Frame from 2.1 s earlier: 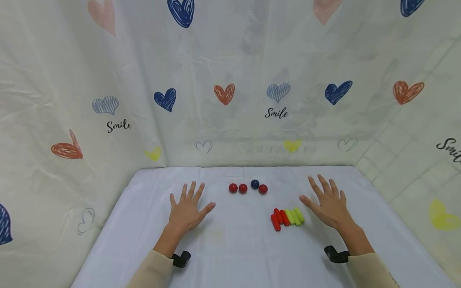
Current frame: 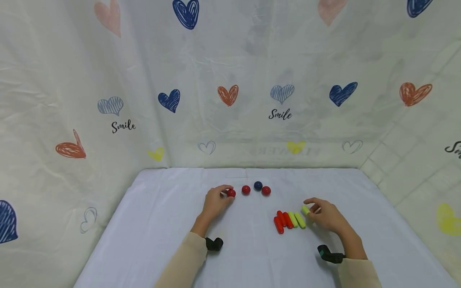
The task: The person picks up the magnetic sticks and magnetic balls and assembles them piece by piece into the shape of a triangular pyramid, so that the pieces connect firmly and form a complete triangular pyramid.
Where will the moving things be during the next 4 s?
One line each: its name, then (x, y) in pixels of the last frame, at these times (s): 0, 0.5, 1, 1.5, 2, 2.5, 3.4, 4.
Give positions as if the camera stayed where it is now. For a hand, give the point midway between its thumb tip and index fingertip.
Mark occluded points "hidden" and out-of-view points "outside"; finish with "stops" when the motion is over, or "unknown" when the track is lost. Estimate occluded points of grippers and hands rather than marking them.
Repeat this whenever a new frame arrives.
red magnetic ball: (231, 194) (229, 199) (233, 205) (235, 207) (238, 208) (236, 210) (228, 211) (224, 211)
yellow-green magnetic stick: (307, 211) (293, 205) (268, 208) (252, 209) (248, 211) (248, 210) (241, 210) (237, 208)
left hand: (239, 193) (236, 199) (239, 205) (243, 207) (245, 209) (244, 210) (237, 213) (233, 212)
right hand: (313, 211) (298, 205) (274, 209) (259, 210) (256, 212) (257, 212) (266, 205) (280, 195)

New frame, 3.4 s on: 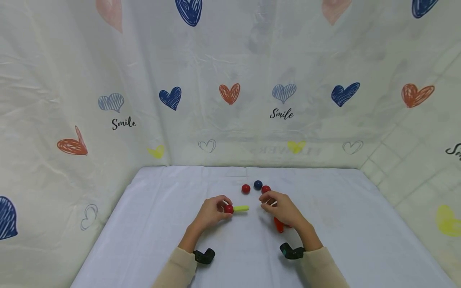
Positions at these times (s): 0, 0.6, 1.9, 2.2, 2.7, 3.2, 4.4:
red magnetic ball: (266, 190) (266, 190) (266, 192) (267, 194) (265, 196) (253, 202) (245, 204)
right hand: (267, 204) (280, 195) (272, 194) (273, 195) (269, 196) (257, 203) (251, 204)

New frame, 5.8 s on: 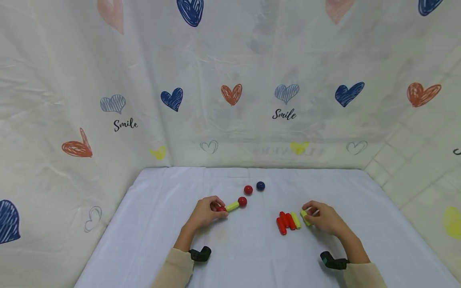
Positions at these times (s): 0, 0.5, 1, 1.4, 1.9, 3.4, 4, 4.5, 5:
red magnetic ball: (222, 210) (220, 209) (220, 212) (221, 212) (222, 213) (225, 226) (227, 236) stops
red magnetic ball: (242, 202) (240, 199) (239, 199) (239, 199) (239, 200) (235, 203) (230, 211) (229, 213) (226, 210)
yellow-green magnetic stick: (232, 206) (230, 204) (231, 206) (230, 206) (231, 206) (231, 214) (229, 223) stops
yellow-green magnetic stick: (305, 218) (305, 213) (290, 200) (268, 200) (253, 204) (245, 209) (240, 213) stops
right hand: (311, 216) (310, 213) (295, 199) (274, 200) (257, 204) (250, 209) (247, 212) (247, 211) (262, 198)

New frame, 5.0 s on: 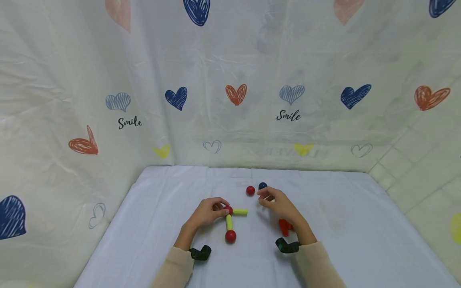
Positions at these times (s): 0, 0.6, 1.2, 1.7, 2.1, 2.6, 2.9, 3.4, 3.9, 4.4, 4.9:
red magnetic ball: (230, 236) (231, 234) (230, 232) (230, 232) (231, 231) (233, 231) (234, 231) (236, 230) (240, 229) stops
red magnetic ball: (250, 190) (250, 190) (250, 191) (252, 196) (253, 200) (249, 206) (249, 206) (248, 204) (247, 200) stops
right hand: (265, 199) (270, 190) (256, 191) (256, 198) (257, 202) (253, 207) (253, 206) (268, 199) (299, 202) (302, 216) (305, 217)

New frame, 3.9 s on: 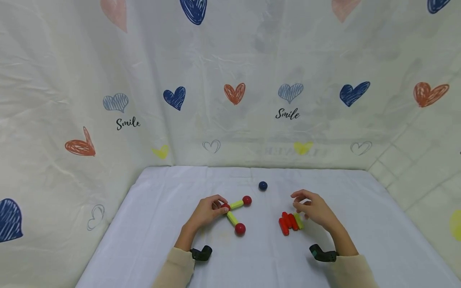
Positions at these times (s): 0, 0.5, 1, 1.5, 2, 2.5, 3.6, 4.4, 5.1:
yellow-green magnetic stick: (299, 222) (299, 222) (301, 219) (301, 217) (298, 216) (301, 214) (263, 210) (246, 214) (247, 211)
right hand: (299, 201) (302, 215) (305, 215) (309, 213) (304, 215) (306, 215) (268, 208) (253, 213) (255, 207)

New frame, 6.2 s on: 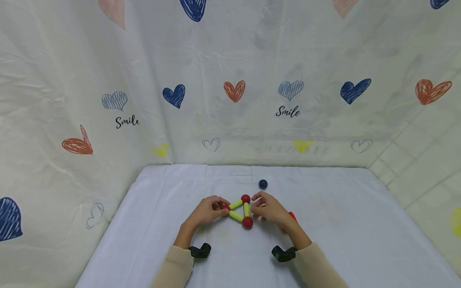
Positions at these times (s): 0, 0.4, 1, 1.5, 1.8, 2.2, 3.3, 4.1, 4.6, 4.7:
red magnetic ball: (247, 222) (251, 219) (253, 214) (253, 213) (253, 213) (253, 213) (252, 215) (252, 216) (249, 223) (249, 224)
red magnetic stick: (292, 217) (292, 217) (292, 217) (298, 218) (298, 217) (288, 203) (254, 206) (253, 206) (251, 213) (249, 215)
right hand: (258, 205) (281, 197) (298, 216) (301, 215) (301, 213) (293, 200) (258, 204) (281, 199) (291, 213) (292, 214)

